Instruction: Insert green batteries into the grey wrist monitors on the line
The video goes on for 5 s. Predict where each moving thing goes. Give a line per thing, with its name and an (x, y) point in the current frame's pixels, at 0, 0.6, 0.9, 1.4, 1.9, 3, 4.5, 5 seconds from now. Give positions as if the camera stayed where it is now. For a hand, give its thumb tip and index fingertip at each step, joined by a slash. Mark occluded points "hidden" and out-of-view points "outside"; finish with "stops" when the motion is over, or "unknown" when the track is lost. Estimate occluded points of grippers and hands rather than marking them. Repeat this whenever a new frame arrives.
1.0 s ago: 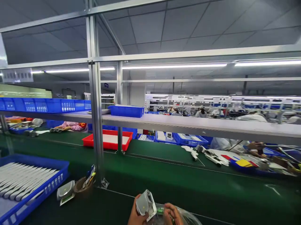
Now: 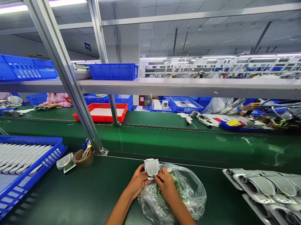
grey wrist monitor: (151, 168) (142, 166) (144, 164) (149, 167) (151, 168) (110, 183) (104, 187) (102, 187)
grey wrist monitor: hidden hidden hidden hidden hidden hidden (233, 187) (202, 189)
green battery: hidden (163, 175) (161, 172) (156, 174) hidden hidden hidden hidden
left hand: (151, 175)/(148, 165) (147, 170)/(142, 160) (146, 168)/(145, 162) (147, 171)/(145, 163) (150, 173)/(148, 164) (105, 187)/(103, 175) (104, 189)/(105, 183) (99, 194)/(96, 193)
right hand: (154, 174)/(153, 180) (161, 175)/(159, 170) (160, 172)/(160, 171) (156, 176)/(156, 174) (153, 178)/(153, 179) unknown

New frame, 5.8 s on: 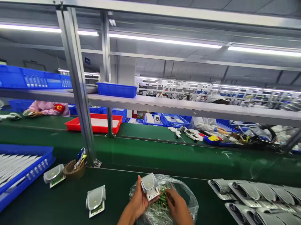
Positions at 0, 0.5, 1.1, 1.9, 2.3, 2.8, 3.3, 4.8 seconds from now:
grey wrist monitor: (150, 186) (153, 189) (153, 191) (152, 191) (153, 190) (153, 191) (155, 191) (123, 174)
left hand: (139, 175)/(149, 177) (147, 184)/(147, 179) (149, 186)/(148, 180) (147, 182)/(148, 181) (147, 189)/(148, 181) (151, 199)/(149, 181) (156, 206)/(152, 180) outside/(239, 222)

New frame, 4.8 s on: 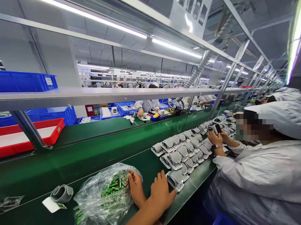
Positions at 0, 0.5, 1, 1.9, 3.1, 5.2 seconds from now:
grey wrist monitor: (175, 180) (148, 180) (112, 178) (107, 182) (107, 182) hidden
left hand: (171, 192)/(163, 173) (148, 190)/(141, 178) (112, 182)/(106, 175) (109, 187)/(104, 177) (104, 193)/(103, 178) unknown

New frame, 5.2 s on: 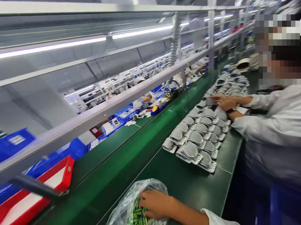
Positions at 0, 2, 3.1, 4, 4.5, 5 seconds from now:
handful of green batteries: hidden hidden (153, 195) (152, 197) (150, 202) (148, 204)

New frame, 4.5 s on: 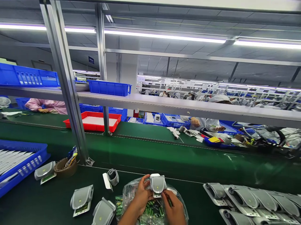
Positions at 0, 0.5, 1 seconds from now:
grey wrist monitor: (158, 186) (154, 181) (151, 179)
handful of green batteries: (169, 201) (166, 200) (151, 187)
left hand: (155, 192)/(149, 176) (152, 188)/(149, 177) (148, 185)/(148, 175)
right hand: (162, 194)/(160, 193) (160, 193)/(157, 187) (162, 204)/(158, 199)

